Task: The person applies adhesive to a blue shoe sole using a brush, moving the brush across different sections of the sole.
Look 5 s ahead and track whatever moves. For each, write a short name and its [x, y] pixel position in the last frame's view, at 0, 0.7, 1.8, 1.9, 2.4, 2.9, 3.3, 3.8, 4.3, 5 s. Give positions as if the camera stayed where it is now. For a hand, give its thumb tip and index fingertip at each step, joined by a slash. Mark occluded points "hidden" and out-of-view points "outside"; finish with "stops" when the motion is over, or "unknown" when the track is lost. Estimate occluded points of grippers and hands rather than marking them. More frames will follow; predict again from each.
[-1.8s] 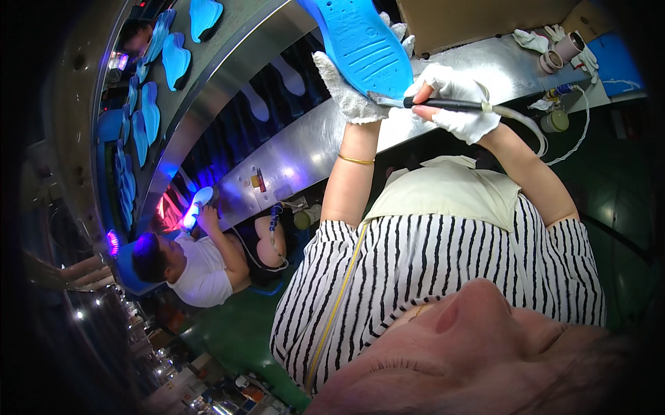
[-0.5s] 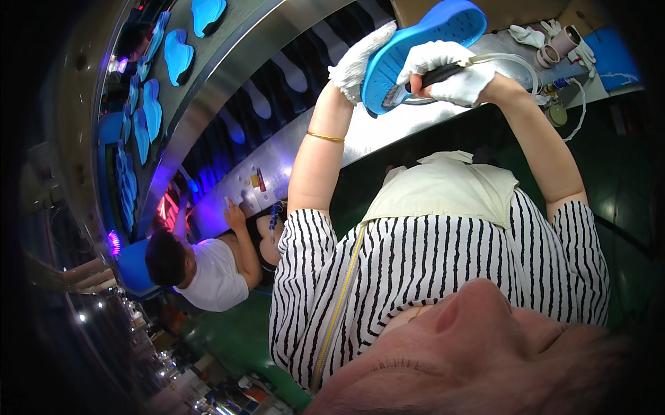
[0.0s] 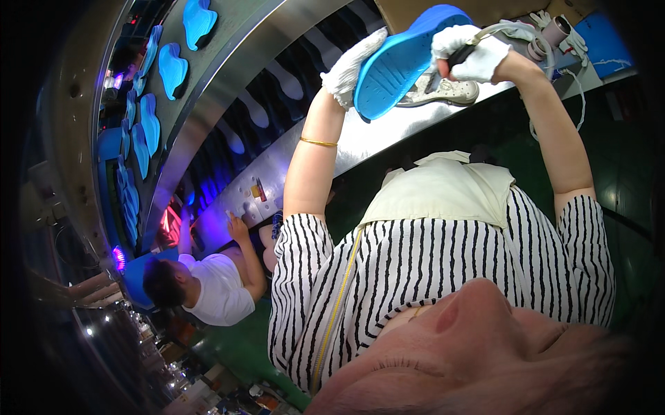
black glue brush with hose: [457, 56] [428, 72] outside [419, 30] [446, 20] [475, 34] [441, 57] [451, 51] [408, 55] [409, 115]
blue shoe sole: [405, 57] [382, 42] [379, 37] [363, 35] outside outside [204, 21] [204, 21] hidden hidden
blue shoe sole: [198, 22] [198, 22] [198, 22] [198, 22] [198, 22] [198, 22] [148, 77] [299, 164] [384, 111] [368, 118]
left hand: [376, 31]/[396, 43] [333, 51]/[386, 29] [333, 46]/[389, 30] [320, 48]/[374, 28] [254, 2]/outside outside [222, 32]/[206, 34] [214, 83]/[259, 91] [318, 84]/[363, 52] [304, 83]/[371, 56]
right hand: [446, 75]/[441, 71] [407, 79]/[410, 75] [411, 9]/outside [407, 34]/[405, 24] [433, 29]/[430, 21] [444, 43]/[443, 34] [432, 62]/[429, 52] [436, 51]/[439, 37] [387, 60]/[391, 48] [400, 121]/[400, 112]

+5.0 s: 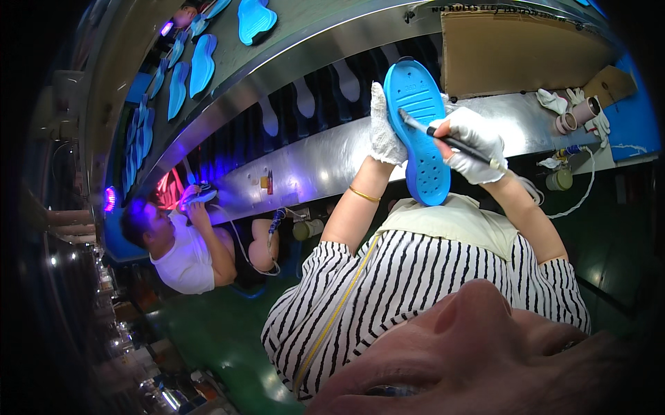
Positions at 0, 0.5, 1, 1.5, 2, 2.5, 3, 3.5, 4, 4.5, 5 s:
black glue brush with hose: [449, 140] [454, 150] [458, 139] [459, 141] [457, 142] [463, 127] [480, 119] [474, 117] [445, 156] [456, 131] [449, 138]
blue shoe sole: [419, 130] [413, 114] [375, 81] [412, 92] [424, 104] [426, 109] [405, 120] [439, 132] [414, 107] [418, 93] [392, 82]
left hand: [366, 85]/[427, 83] [373, 106]/[422, 101] [328, 103]/[394, 53] [365, 95]/[429, 67] [424, 71]/[433, 78] [427, 71]/[436, 81] [367, 80]/[411, 85] [394, 100]/[432, 93] [368, 86]/[420, 78] [363, 95]/[421, 75] [343, 87]/[398, 57]
right hand: [440, 143]/[443, 134] [445, 151]/[448, 147] [443, 144]/[445, 139] [446, 155]/[445, 144] [446, 156]/[447, 149] [456, 140]/[459, 133] [465, 121]/[471, 111] [452, 117]/[455, 103] [440, 153]/[433, 134] [444, 133]/[447, 127] [432, 145]/[433, 138]

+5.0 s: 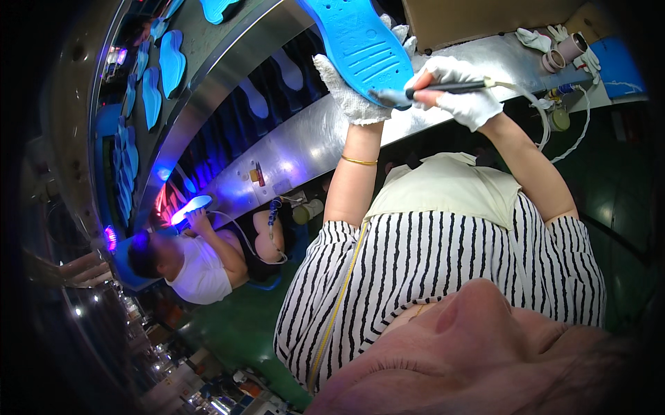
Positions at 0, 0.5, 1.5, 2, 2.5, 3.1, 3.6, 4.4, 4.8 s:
black glue brush with hose: [434, 90] [442, 107] [448, 76] [440, 101] [444, 49] [436, 49] [455, 43] [474, 48] [469, 49]
blue shoe sole: [359, 41] [361, 41] [417, 60] [384, 40] [391, 42] [377, 39] [360, 9] outside hidden
blue shoe sole: [218, 7] [218, 7] [218, 7] [218, 7] [218, 7] [218, 7] [218, 7] outside [190, 25]
left hand: [312, 59]/[363, 17] [301, 43]/[368, 6] [393, 31]/[414, 47] [336, 40]/[395, 24] [346, 51]/[395, 32] [336, 46]/[383, 26] [311, 16]/outside outside [146, 69]/[157, 44]
right hand: [418, 100]/[418, 92] [428, 119]/[428, 110] [441, 95]/[438, 89] [421, 107]/[420, 102] [423, 51]/[421, 48] [422, 46]/[422, 37] [442, 52]/[435, 47] [460, 58]/[463, 46] [457, 52]/[461, 38]

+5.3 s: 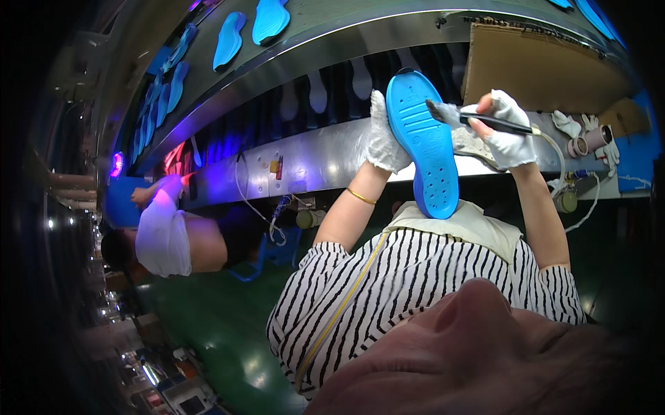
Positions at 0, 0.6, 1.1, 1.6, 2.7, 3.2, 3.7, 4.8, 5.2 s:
black glue brush with hose: [482, 120] [465, 134] [480, 149] [460, 150] [473, 150] [475, 130] [488, 121] [482, 136] [471, 147]
blue shoe sole: [424, 141] [439, 131] [434, 143] [402, 98] [443, 104] [434, 101] [423, 126] [436, 110] [439, 88]
left hand: [369, 89]/[425, 86] [391, 87]/[436, 86] [405, 117]/[447, 119] [357, 103]/[430, 77] [434, 71]/[454, 80] [430, 63]/[446, 74] [390, 89]/[430, 96] [382, 87]/[439, 78] [387, 84]/[444, 68]
right hand: [470, 119]/[478, 111] [452, 132]/[457, 121] [470, 153]/[474, 146] [452, 152]/[452, 147] [461, 162]/[461, 158] [466, 143]/[468, 134] [476, 123]/[482, 115] [467, 139]/[469, 133] [462, 147]/[466, 140]

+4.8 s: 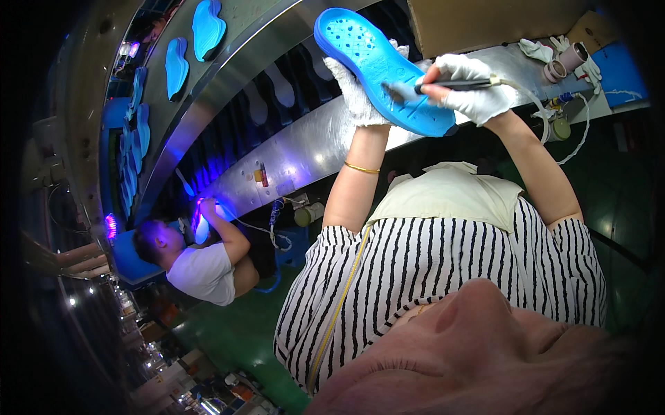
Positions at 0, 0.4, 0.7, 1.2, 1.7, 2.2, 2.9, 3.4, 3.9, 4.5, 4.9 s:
black glue brush with hose: [442, 86] [433, 101] [429, 104] [434, 92] [426, 95] [450, 77] [441, 71] [422, 57] [434, 27] [442, 51] [452, 44]
blue shoe sole: [382, 73] [378, 50] [364, 44] [364, 43] [395, 43] [421, 58] [388, 39] [394, 41] [389, 43] [356, 24] outside
left hand: [322, 66]/[381, 38] [326, 61]/[383, 27] [316, 61]/[367, 20] [309, 43]/[369, 10] [352, 19]/[404, 23] [394, 29]/[413, 43] [342, 41]/[396, 20] [351, 48]/[394, 30] [349, 44]/[395, 29] [295, 27]/[346, 5] outside
right hand: [426, 93]/[427, 86] [423, 103]/[425, 95] [418, 110]/[420, 104] [427, 105]/[429, 97] [420, 105]/[418, 99] [440, 96]/[439, 91] [421, 82]/[422, 76] [403, 64]/[404, 57] [420, 29]/[415, 20] [431, 54]/[421, 55] [443, 50]/[441, 43]

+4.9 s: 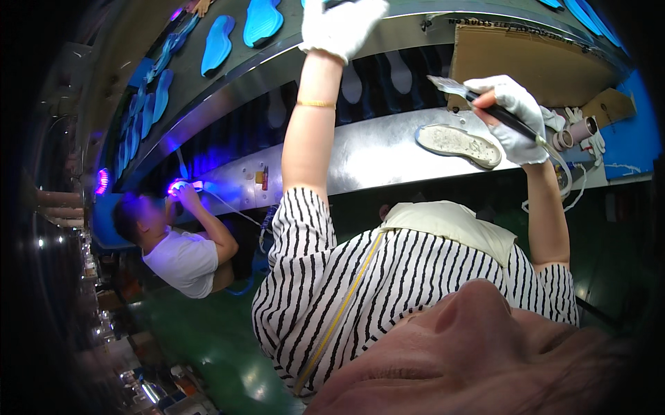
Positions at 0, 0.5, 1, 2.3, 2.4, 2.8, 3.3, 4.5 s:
black glue brush with hose: [488, 107] [480, 114] [469, 123] [463, 152] [459, 157] [446, 150] [452, 140] [463, 130]
blue shoe sole: [263, 21] [256, 30] [390, 168] [424, 150] [424, 139] [384, 104] [387, 85] [408, 103]
left hand: outside [255, 48]/[247, 48] [304, 85]/[350, 76] [391, 127]/[429, 121] [388, 123]/[431, 116] [334, 111]/[406, 77] [329, 102]/[407, 63] [397, 60]/[418, 70]
right hand: [479, 110]/[480, 104] [469, 119]/[472, 112] [455, 125]/[461, 114] [453, 158]/[455, 152] [450, 160]/[451, 155] [438, 150]/[440, 146] [444, 151]/[446, 142] [450, 140]/[455, 133]

